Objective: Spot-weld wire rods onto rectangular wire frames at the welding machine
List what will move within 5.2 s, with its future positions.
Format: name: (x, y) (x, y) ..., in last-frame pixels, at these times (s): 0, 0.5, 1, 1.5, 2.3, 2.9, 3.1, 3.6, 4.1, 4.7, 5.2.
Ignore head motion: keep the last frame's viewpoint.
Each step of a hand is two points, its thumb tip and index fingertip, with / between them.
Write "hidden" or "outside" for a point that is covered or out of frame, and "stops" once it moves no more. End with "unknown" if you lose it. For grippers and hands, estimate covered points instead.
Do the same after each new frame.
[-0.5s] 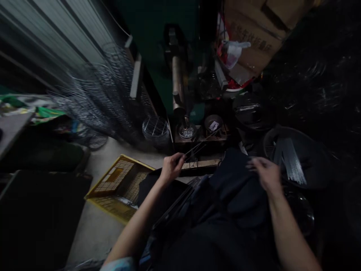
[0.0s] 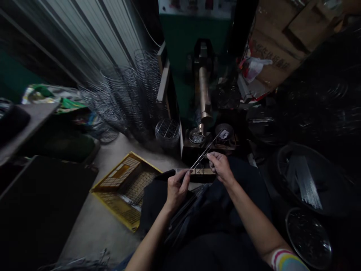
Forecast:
rectangular wire frame: (204, 153) (201, 148) (200, 143) (199, 139) (205, 135) (206, 138) (193, 153) (79, 200) hidden hidden hidden
small metal pin: (208, 154) (204, 149) (204, 141) (204, 138) (209, 136) (210, 135) hidden hidden hidden hidden hidden
rectangular wire frame: hidden hidden hidden hidden hidden hidden hidden hidden hidden (174, 207) (199, 142)
left hand: (189, 173)/(193, 171) (187, 168)/(191, 168) (188, 160)/(192, 160) (188, 157)/(192, 157) (192, 150)/(195, 151) (192, 147)/(194, 148) (178, 166)/(182, 166) (82, 215)/(91, 212) (141, 213)/(140, 216) (159, 206)/(154, 210) (194, 163)/(191, 164)
right hand: (208, 154)/(209, 159) (204, 150)/(205, 154) (203, 142)/(205, 146) (203, 139)/(206, 143) (208, 135)/(212, 141) (209, 136)/(211, 142) (198, 174)/(201, 178) (200, 188)/(204, 191) (215, 178)/(217, 179) (282, 170)/(281, 170) unknown

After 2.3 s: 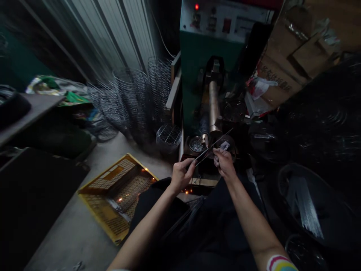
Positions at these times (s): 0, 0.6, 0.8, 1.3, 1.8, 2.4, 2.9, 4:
rectangular wire frame: (210, 148) (211, 151) (197, 166) (66, 204) hidden hidden hidden hidden
rectangular wire frame: hidden hidden hidden hidden hidden (169, 224) (203, 153) (193, 218)
left hand: (196, 162)/(198, 163) (196, 159)/(198, 160) (180, 178)/(183, 177) (65, 223)/(76, 220) (131, 226)/(129, 230) (153, 220)/(147, 225) (196, 176)/(192, 176) (146, 260)/(145, 236)
right hand: (213, 149)/(216, 155) (214, 149)/(215, 155) (199, 188)/(201, 192) (199, 204)/(202, 207) (216, 194)/(218, 196) (284, 192)/(283, 191) unknown

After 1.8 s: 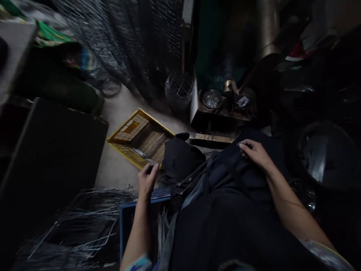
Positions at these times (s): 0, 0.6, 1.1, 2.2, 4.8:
rectangular wire frame: hidden (194, 166) (229, 103) (217, 163) (231, 164)
flat metal cross rod: hidden hidden hidden (324, 157) (252, 154)
left hand: (162, 166)/(160, 168) (182, 163)/(176, 165) (221, 128)/(216, 128) (182, 187)/(177, 172) (197, 201)/(188, 169)
right hand: (240, 146)/(240, 147) (309, 148)/(306, 148) unknown

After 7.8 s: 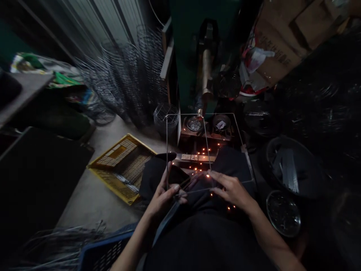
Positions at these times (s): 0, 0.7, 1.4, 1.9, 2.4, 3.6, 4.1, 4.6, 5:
rectangular wire frame: (205, 151) (199, 95) (196, 97) (195, 95) (196, 96) hidden (217, 135) (214, 135) (208, 139)
flat metal cross rod: (208, 147) (200, 92) (195, 87) (193, 87) (195, 89) hidden hidden hidden hidden
left hand: (179, 185)/(169, 165) (178, 116)/(170, 106) (178, 118)/(166, 108) stops
right hand: (213, 188)/(207, 170) (209, 121)/(209, 110) (198, 106)/(202, 107) (197, 103)/(201, 106) (199, 104)/(203, 106) (283, 179)/(279, 179) (280, 202)/(278, 200) (291, 200)/(288, 199) (285, 185)/(283, 184)

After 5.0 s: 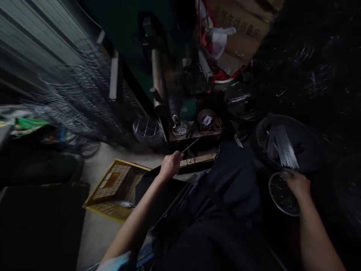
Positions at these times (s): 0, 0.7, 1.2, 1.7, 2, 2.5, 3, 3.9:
rectangular wire frame: (191, 146) (193, 141) (179, 141) (175, 138) (173, 137) (171, 135) (169, 136) (174, 126)
small metal pin: (284, 174) (202, 148) (183, 144) (178, 140) (177, 137) (176, 133) (176, 132) (179, 128)
left hand: (182, 155)/(181, 160) (178, 160)/(178, 165) (168, 163)/(173, 166) (165, 162)/(170, 165) (164, 160)/(168, 163) (163, 156)/(167, 159) (162, 157)/(167, 159) (163, 151)/(168, 155)
right hand: (283, 168)/(281, 168) (200, 147)/(202, 150) (181, 143)/(186, 144) (176, 140)/(180, 142) (176, 137)/(180, 140) (175, 133)/(179, 135) (174, 132)/(178, 134) (177, 129)/(182, 133)

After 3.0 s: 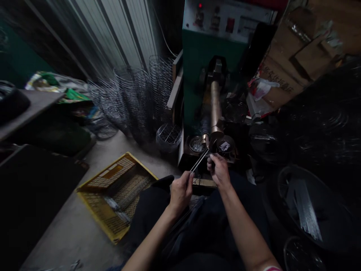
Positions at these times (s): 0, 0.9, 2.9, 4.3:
rectangular wire frame: (204, 156) (212, 149) hidden hidden
right hand: (210, 155)/(211, 157) (214, 152)/(215, 157) (245, 210)/(243, 207) (292, 215)/(293, 211)

